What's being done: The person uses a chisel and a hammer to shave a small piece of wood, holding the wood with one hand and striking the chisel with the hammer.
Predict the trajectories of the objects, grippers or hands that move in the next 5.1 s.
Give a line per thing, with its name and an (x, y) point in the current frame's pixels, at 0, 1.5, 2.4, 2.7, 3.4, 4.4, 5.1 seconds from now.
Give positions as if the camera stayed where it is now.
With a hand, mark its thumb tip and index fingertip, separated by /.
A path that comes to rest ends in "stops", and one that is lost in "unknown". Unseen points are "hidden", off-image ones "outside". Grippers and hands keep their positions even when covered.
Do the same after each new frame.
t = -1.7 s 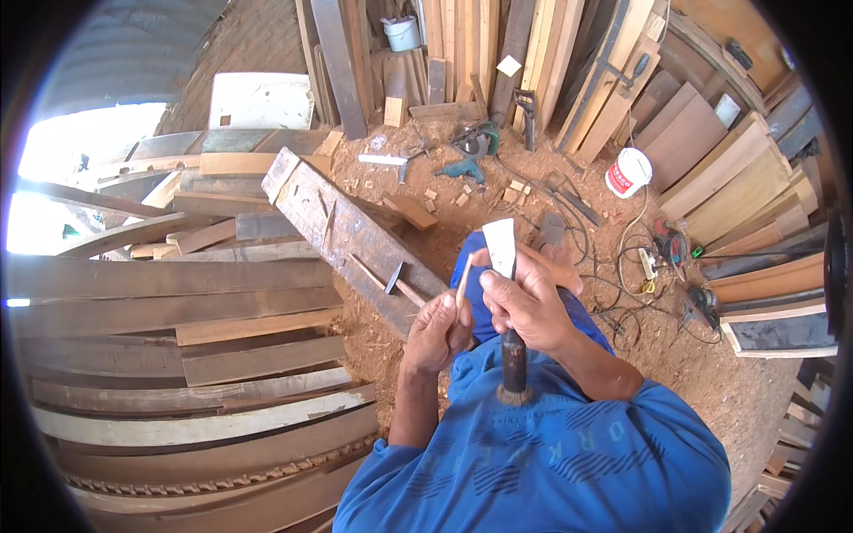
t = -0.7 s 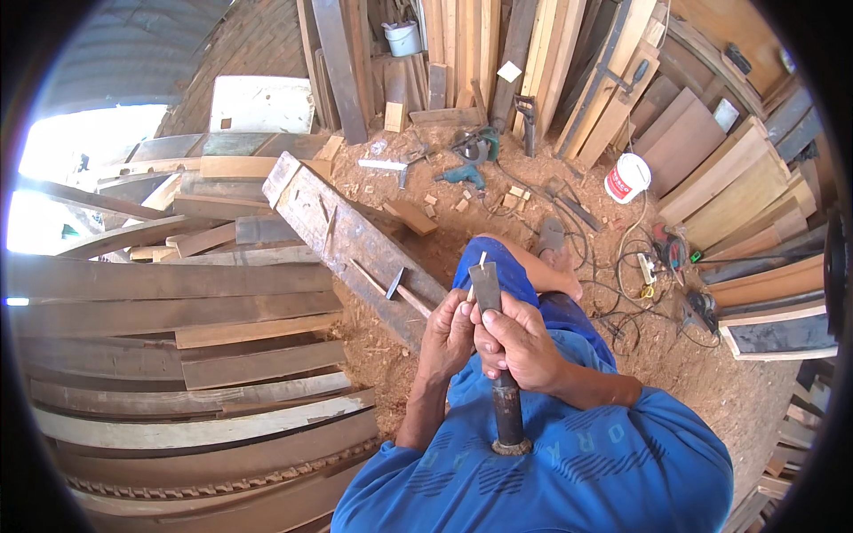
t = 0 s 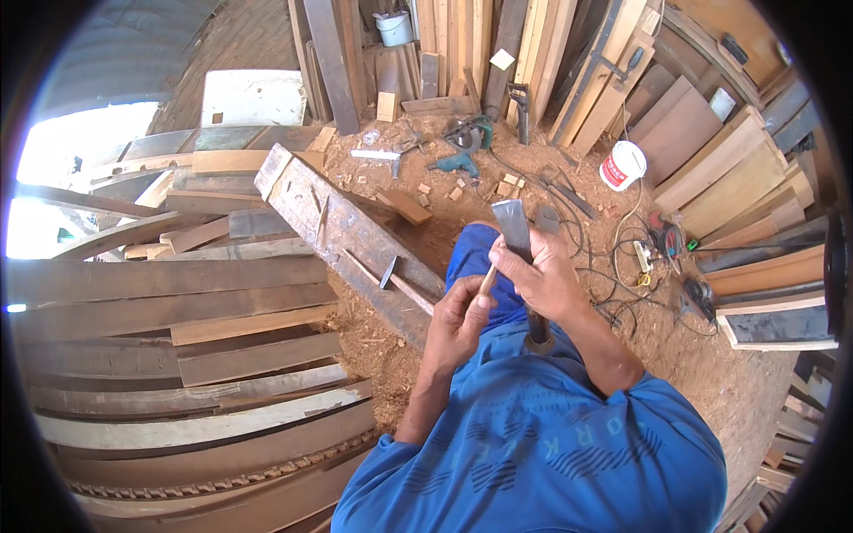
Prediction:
wide steel chisel with dark handle: (525, 277) (502, 348) (484, 345) (496, 351) (481, 351) (517, 348) (492, 351)
small tapered wooden peg: (485, 286) (482, 255) (458, 232) (465, 246) (458, 245) (486, 320) (462, 265)
left hand: (482, 293)/(490, 288) (471, 281)/(486, 295) (444, 238)/(463, 257) (455, 259)/(471, 282) (446, 255)/(457, 262) (472, 322)/(473, 320) (458, 290)/(461, 280)
right hand: (495, 255)/(499, 255) (497, 299)/(482, 311) (469, 291)/(459, 302) (480, 300)/(473, 313) (464, 305)/(456, 313) (513, 304)/(500, 311) (476, 306)/(467, 318)

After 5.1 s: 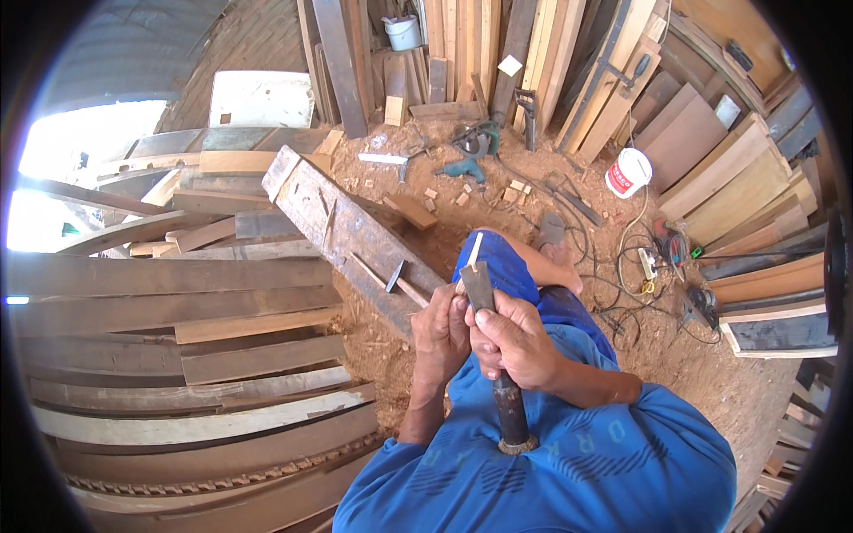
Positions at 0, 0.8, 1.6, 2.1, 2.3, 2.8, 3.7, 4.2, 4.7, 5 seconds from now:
wide steel chisel with dark handle: (496, 356) (481, 353) (484, 348) (505, 349) (536, 304) (530, 285) (492, 290) (457, 368) (527, 309) (470, 329)
small tapered wooden peg: (468, 270) (457, 246) (455, 246) (471, 272) (476, 300) (455, 286) (426, 278) (419, 273) (441, 312) (429, 259)
left hand: (463, 296)/(467, 285) (438, 257)/(458, 276) (437, 257)/(459, 280) (461, 298)/(472, 322) (467, 315)/(476, 338) (455, 296)/(440, 269) (413, 275)/(430, 271) (414, 282)/(433, 288) (434, 318)/(456, 330) (415, 264)/(439, 273)
right hand: (481, 311)/(472, 322) (463, 306)/(458, 316) (466, 295)/(460, 306) (497, 305)/(488, 315) (536, 268)/(525, 274) (511, 248)/(512, 263) (484, 264)/(471, 254) (437, 339)/(432, 349) (528, 270)/(512, 272) (458, 286)/(447, 293)

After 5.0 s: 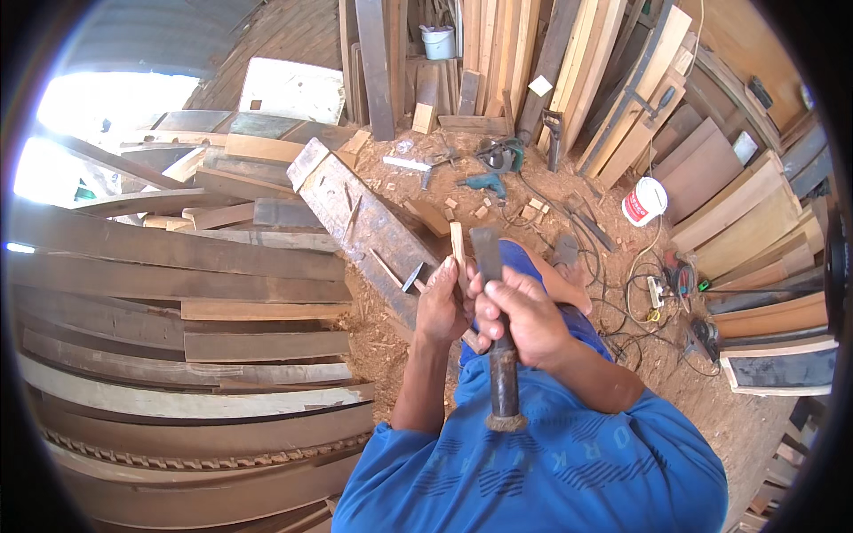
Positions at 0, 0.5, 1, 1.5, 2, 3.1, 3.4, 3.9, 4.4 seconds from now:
wide steel chisel with dark handle: (497, 328) (526, 339) (520, 312) (475, 363) (509, 331) (514, 316) (500, 325) (483, 363) (541, 310)
small tapered wooden peg: (460, 259) (455, 316) (461, 286) (456, 266) (450, 287) (454, 271) (453, 268) (458, 267) (483, 310)
left hand: (446, 262)/(468, 273) (450, 320)/(475, 328) (463, 292)/(472, 291) (447, 279)/(459, 270) (445, 292)/(463, 307) (447, 275)/(469, 281) (446, 270)/(465, 278) (447, 273)/(468, 288) (480, 318)/(497, 324)
right hand: (490, 285)/(478, 290) (523, 307)/(509, 312) (514, 276)/(498, 275) (464, 321)/(454, 328) (500, 290)/(491, 297) (509, 269)/(496, 275) (491, 277)/(479, 283) (471, 324)/(464, 333) (531, 276)/(524, 278)

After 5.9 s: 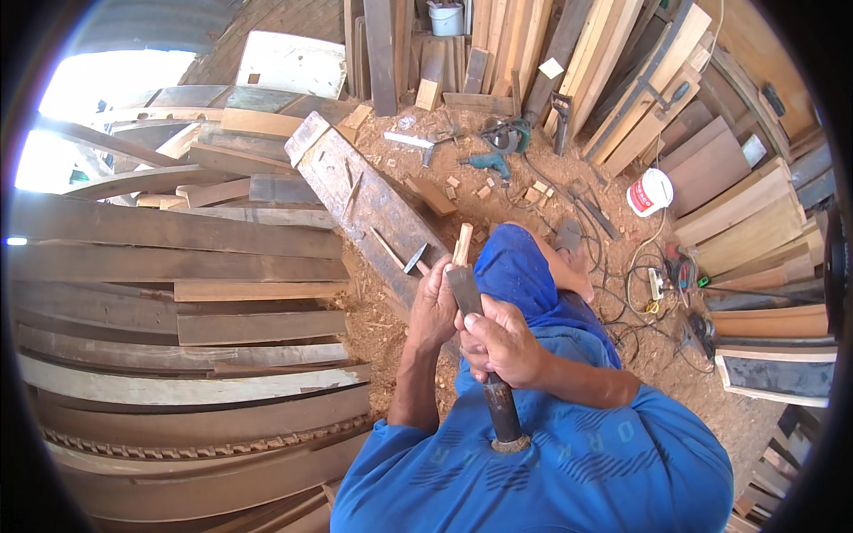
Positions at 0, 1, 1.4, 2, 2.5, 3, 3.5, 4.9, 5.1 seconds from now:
wide steel chisel with dark handle: (484, 357) (491, 358) (530, 316) (531, 327) (523, 290) (481, 360) (506, 326) (525, 290) (495, 339)
small tapered wooden peg: (461, 253) (462, 251) (478, 291) (459, 304) (486, 278) (447, 257) (435, 266) (485, 264) (474, 242)
left hand: (447, 268)/(463, 262) (444, 255)/(469, 270) (470, 298)/(491, 310) (456, 310)/(472, 314) (477, 282)/(495, 286) (441, 270)/(454, 271) (432, 275)/(448, 284) (476, 276)/(495, 286) (464, 263)/(479, 265)
right hand: (469, 318)/(462, 327) (474, 316)/(468, 324) (526, 267)/(515, 276) (520, 289)/(513, 294) (510, 253)/(503, 256) (461, 316)/(453, 327) (492, 276)/(482, 288) (523, 246)/(510, 244) (486, 285)/(475, 291)

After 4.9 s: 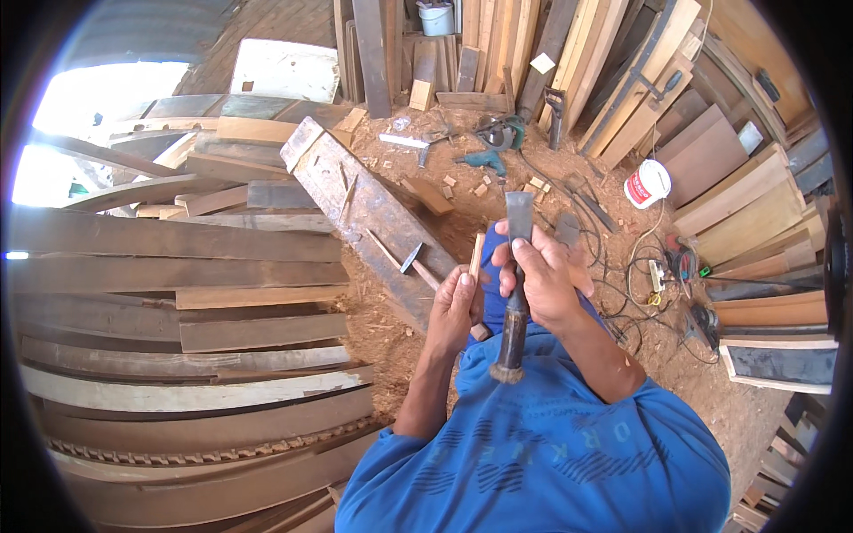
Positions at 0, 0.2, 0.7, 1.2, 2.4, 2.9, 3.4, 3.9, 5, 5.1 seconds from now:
wide steel chisel with dark handle: (516, 286) (487, 336) (488, 357) (531, 328) (508, 325) (503, 325) (503, 281) (514, 280) (456, 317) (446, 318)
small tapered wooden peg: (476, 263) (464, 241) (460, 260) (498, 328) hidden (435, 269) (470, 265) (451, 257) hidden hidden
left hand: (467, 275)/(487, 283) (455, 262)/(470, 264) (457, 284)/(468, 279) (496, 340)/(503, 342) (480, 298)/(497, 307) (433, 273)/(446, 267) (470, 280)/(476, 277) (460, 271)/(468, 271) (472, 325)/(433, 284) (471, 324)/(441, 282)
right hand: (511, 242)/(499, 240) (476, 283)/(465, 289) (474, 315)/(466, 326) (531, 302)/(519, 304) (501, 298)/(489, 310) (490, 290)/(479, 291) (471, 267)/(478, 264) (493, 255)/(491, 258) (437, 295)/(437, 304) (429, 304)/(425, 308)

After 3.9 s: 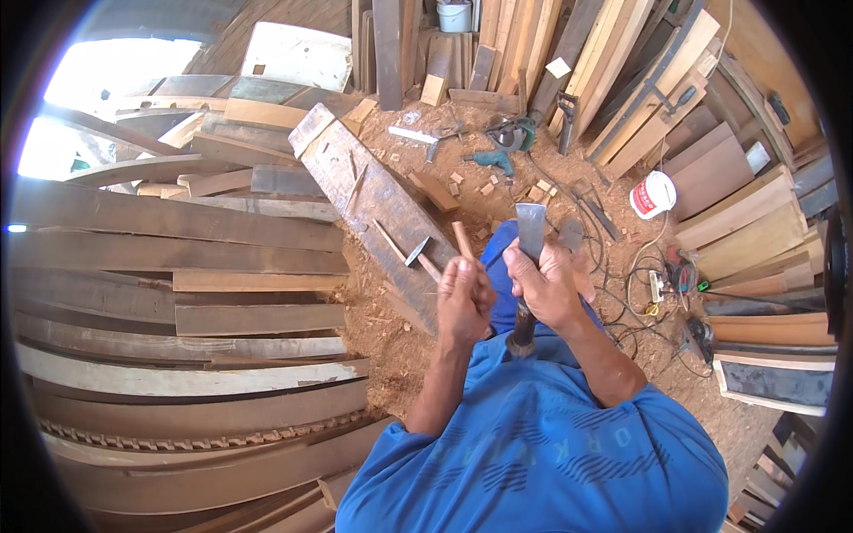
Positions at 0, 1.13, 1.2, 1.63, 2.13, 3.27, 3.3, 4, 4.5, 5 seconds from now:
wide steel chisel with dark handle: (528, 280) (463, 314) (453, 314) (408, 287) (412, 284) (427, 283) (432, 283) (488, 248) (509, 224) (597, 209)
small tapered wooden peg: (467, 253) hidden hidden (413, 307) hidden (418, 297) (419, 300) (435, 296) (517, 282) (504, 254)
left hand: (472, 268)/(480, 268) (479, 323)/(443, 279) (478, 322)/(452, 278) (423, 266)/(420, 268) (429, 267)/(426, 266) (439, 292)/(425, 285) (438, 298)/(423, 293) (447, 288)/(444, 283) (523, 288)/(524, 289) (499, 253)/(516, 255)
right hand: (509, 254)/(506, 257) (445, 291)/(444, 300) (437, 299)/(432, 303) (454, 271)/(454, 260) (460, 263)/(458, 254) (416, 278)/(420, 256) (421, 281)/(426, 261) (516, 297)/(498, 269) (525, 271)/(526, 259) (592, 248)/(589, 235)

